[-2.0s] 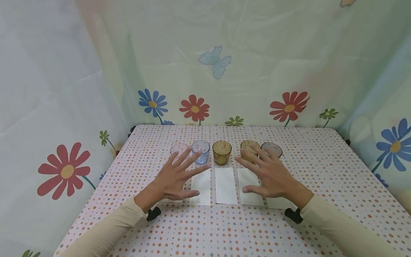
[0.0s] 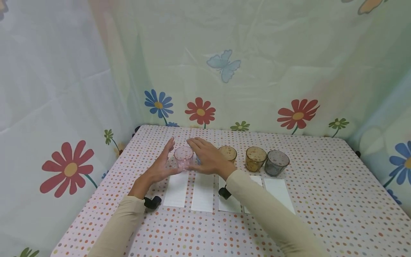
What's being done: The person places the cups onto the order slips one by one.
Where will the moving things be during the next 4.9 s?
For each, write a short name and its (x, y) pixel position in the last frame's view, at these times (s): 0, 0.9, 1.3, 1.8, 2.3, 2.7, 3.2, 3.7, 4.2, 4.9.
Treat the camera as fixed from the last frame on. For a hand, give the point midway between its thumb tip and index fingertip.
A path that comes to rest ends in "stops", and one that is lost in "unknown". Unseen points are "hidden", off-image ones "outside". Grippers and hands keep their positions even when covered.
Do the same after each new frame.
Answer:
pink glass cup: (184, 157) (182, 157) (181, 154) (179, 163) (176, 174) (175, 179) stops
left hand: (187, 152) (179, 149) (178, 151) (177, 155) (174, 160) (175, 167) (176, 170) (180, 167) (188, 169) (193, 176)
right hand: (196, 153) (189, 153) (189, 152) (185, 160) (182, 169) (180, 174) (181, 175) (190, 161) (200, 147) (208, 150)

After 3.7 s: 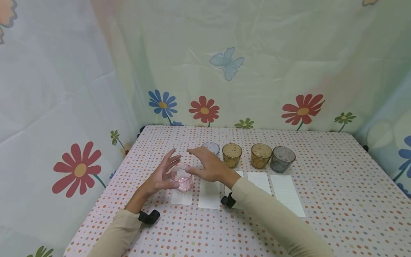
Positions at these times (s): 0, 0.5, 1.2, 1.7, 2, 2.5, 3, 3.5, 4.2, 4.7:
blue glass cup: (211, 151) (211, 151) (209, 153) (209, 154) (207, 152) (206, 160) (207, 172) (208, 177) stops
left hand: (186, 165) (194, 167) (199, 174) (199, 174) (199, 174) (199, 174) (199, 174) (199, 174) (200, 171) (205, 170)
right hand: (196, 160) (205, 146) (213, 148) (213, 149) (212, 148) (210, 156) (211, 168) (211, 175) (215, 165) (227, 149)

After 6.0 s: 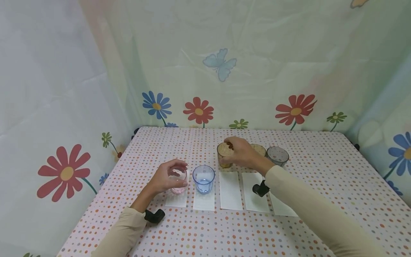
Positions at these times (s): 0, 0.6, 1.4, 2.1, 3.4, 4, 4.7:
amber glass cup: (226, 155) (227, 162) (230, 176) stops
amber glass cup: (258, 151) (258, 151) (258, 151) (258, 151) (255, 153) (258, 134) (261, 149)
right hand: (231, 151) (232, 159) (235, 173) (235, 166) (263, 149) (267, 129) (269, 145)

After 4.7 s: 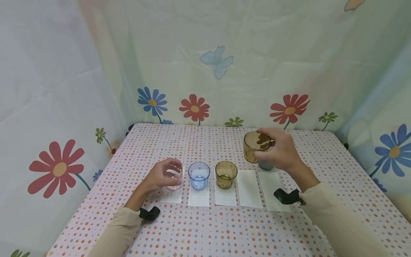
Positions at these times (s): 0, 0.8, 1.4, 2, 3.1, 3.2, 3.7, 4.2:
amber glass cup: (256, 147) (250, 175) stops
gray glass cup: (266, 163) (266, 163) (266, 163) (266, 163) (276, 145) (278, 141) (292, 130) (295, 143)
right hand: (263, 143) (258, 171) (256, 172) (282, 148) (285, 142) (287, 137) (299, 125) (304, 138)

